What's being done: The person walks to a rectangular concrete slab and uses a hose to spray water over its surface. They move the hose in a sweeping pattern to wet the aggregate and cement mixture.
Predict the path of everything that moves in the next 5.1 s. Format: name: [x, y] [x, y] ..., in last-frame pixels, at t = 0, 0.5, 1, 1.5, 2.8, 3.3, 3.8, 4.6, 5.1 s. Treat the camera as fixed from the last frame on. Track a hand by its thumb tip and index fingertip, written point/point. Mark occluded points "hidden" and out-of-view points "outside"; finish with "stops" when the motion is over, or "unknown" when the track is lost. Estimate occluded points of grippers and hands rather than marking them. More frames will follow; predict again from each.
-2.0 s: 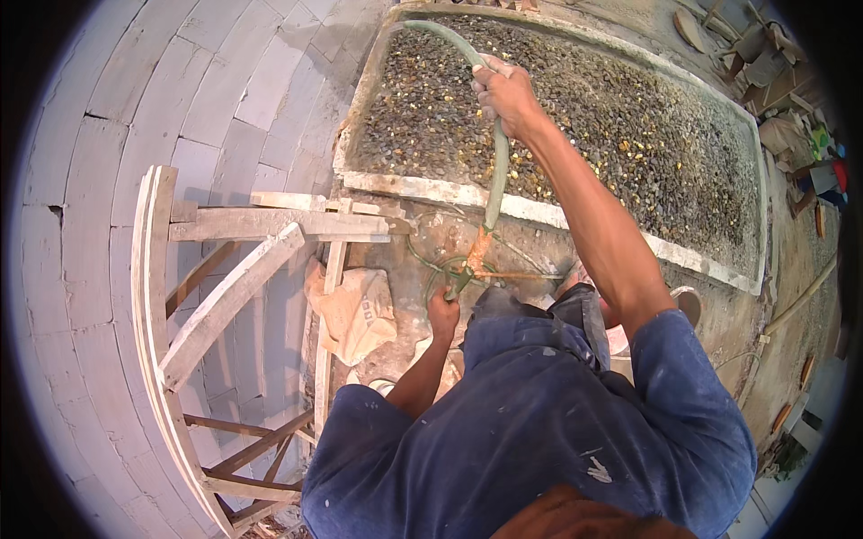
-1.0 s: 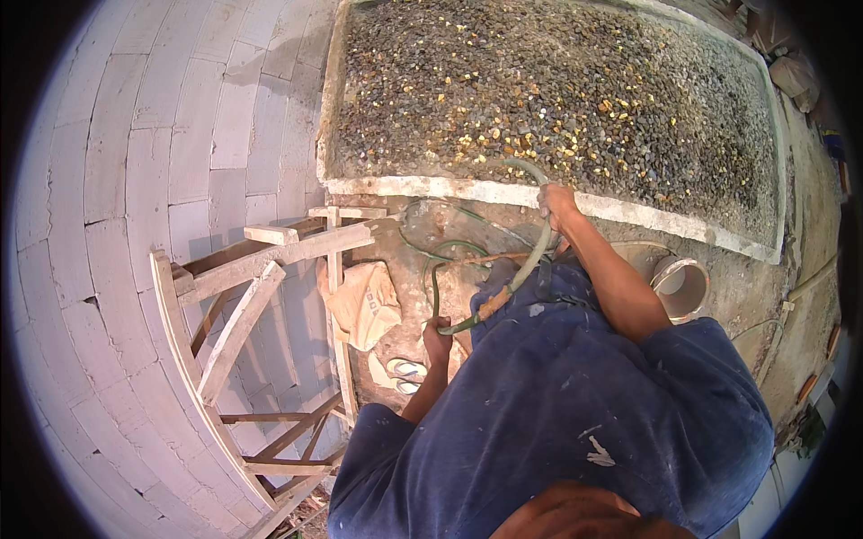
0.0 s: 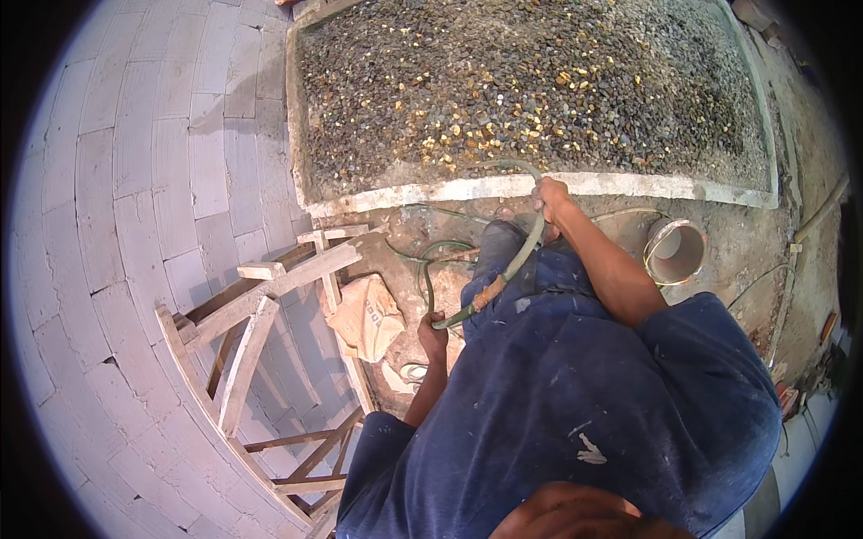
green water hose with orange wrapped joint: [491, 290] [509, 260] [475, 271] [481, 262] [455, 280] [463, 269] [462, 271] [461, 267] [461, 260]
left hand: [441, 314]/[439, 319] [441, 267]/[437, 275] [427, 283]/[428, 292] [430, 280]/[430, 286] [423, 301]/[425, 304] [427, 294]/[428, 301] [419, 287]/[422, 300] [422, 283]/[423, 294] [425, 281]/[426, 289]
right hand: [536, 181]/[535, 184] [582, 169]/[582, 171] [530, 159]/[529, 161] [552, 160]/[550, 161] [491, 150]/[486, 158] [516, 142]/[510, 141] [533, 162]/[532, 162] [524, 141]/[519, 144] [525, 127]/[520, 129]

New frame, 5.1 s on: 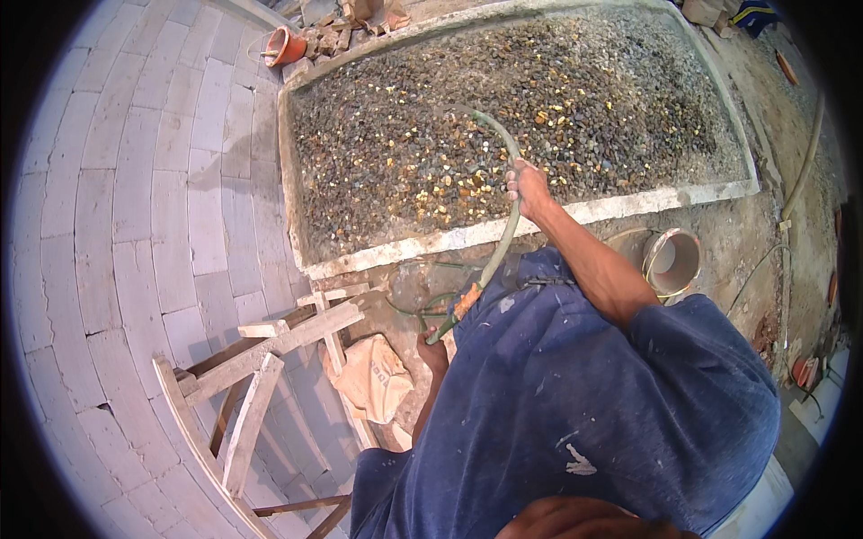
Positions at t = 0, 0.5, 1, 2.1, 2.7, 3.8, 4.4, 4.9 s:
green water hose with orange wrapped joint: [468, 299] [471, 294] [468, 310] [474, 290] [478, 250] [482, 262] [487, 259] [496, 252]
left hand: [432, 328]/[434, 337] [436, 326]/[436, 332] [430, 336]/[434, 344] [435, 320]/[439, 329] [452, 301]/[448, 306] [450, 312]/[450, 309] [456, 309]/[452, 307] [458, 301]/[453, 304]
right hand: [515, 160]/[510, 163] [516, 142]/[510, 146] [498, 165]/[495, 174] [525, 141]/[521, 149] [507, 77]/[503, 81] [524, 94]/[522, 101] [539, 95]/[535, 101] [565, 99]/[562, 103]

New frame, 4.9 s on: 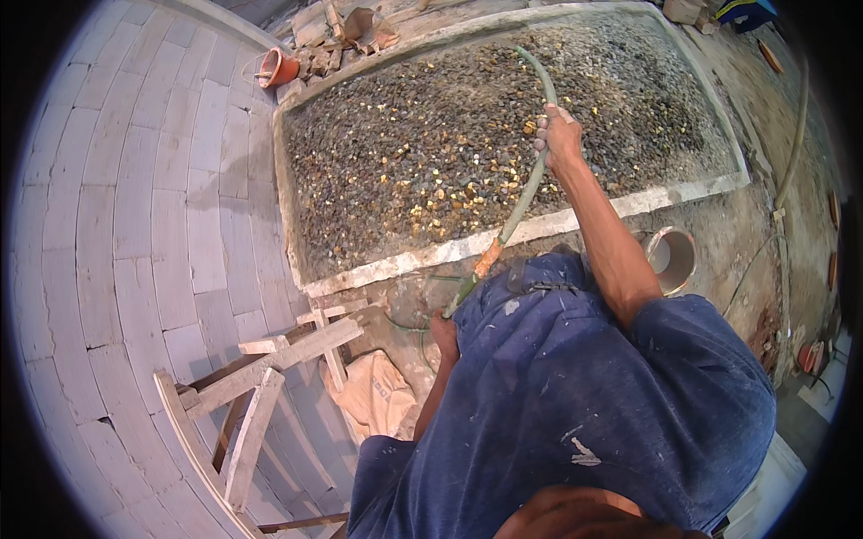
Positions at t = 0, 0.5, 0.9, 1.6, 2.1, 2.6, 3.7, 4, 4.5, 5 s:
green water hose with orange wrapped joint: [489, 257] [494, 250] [493, 251] [494, 245] [500, 239] [499, 245] [472, 285] [474, 289] [478, 284] [482, 271]
left hand: [454, 309]/[450, 311] [453, 304]/[447, 304] [456, 302]/[449, 301] [461, 296]/[453, 302] [465, 291]/[455, 297] [464, 292]/[454, 297] [439, 324]/[436, 324] [437, 323]/[435, 323] [438, 316]/[435, 317] [441, 310]/[441, 309]
right hand: [548, 104]/[546, 108] [560, 97]/[553, 103] [552, 96]/[547, 102] [568, 96]/[559, 100] [580, 102]/[572, 106] [586, 107]/[579, 111] [528, 140]/[524, 148] [541, 152]/[536, 159] [558, 157]/[552, 162] [564, 142]/[558, 148]

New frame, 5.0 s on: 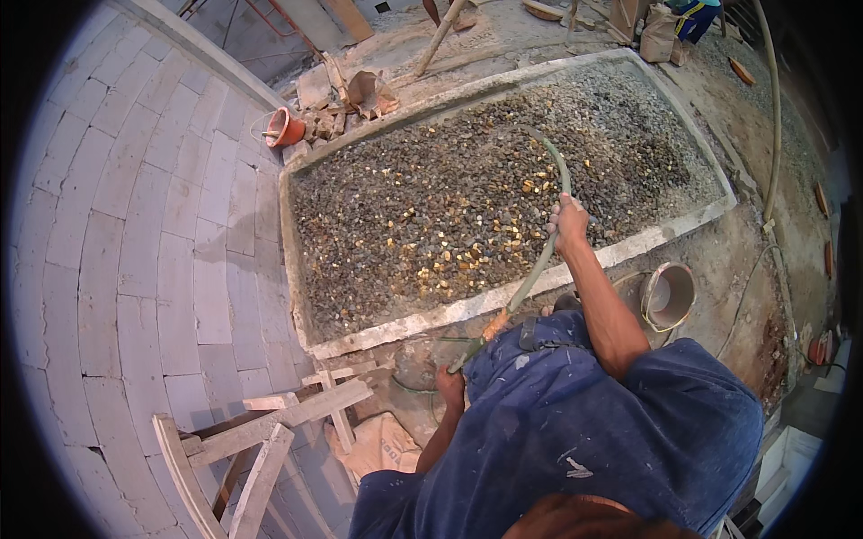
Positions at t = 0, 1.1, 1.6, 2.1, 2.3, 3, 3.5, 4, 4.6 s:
green water hose with orange wrapped joint: [496, 323] [475, 334] [479, 339] [481, 335] [482, 335] [479, 342] [471, 345] [471, 349] [473, 354]
left hand: [456, 366]/[455, 366] [447, 367]/[446, 374] [446, 373]/[443, 373] [444, 367]/[441, 371] [445, 366]/[442, 371] [441, 373]/[438, 376] [440, 380]/[437, 378] [439, 380]/[437, 381] [440, 381]/[436, 386]
right hand: [566, 193]/[560, 199] [509, 188]/[506, 195] [526, 203]/[523, 211] [543, 205]/[539, 213] [544, 207]/[539, 213] [535, 217]/[531, 224] [514, 211]/[511, 215] [510, 215]/[507, 221] [517, 224]/[516, 231]

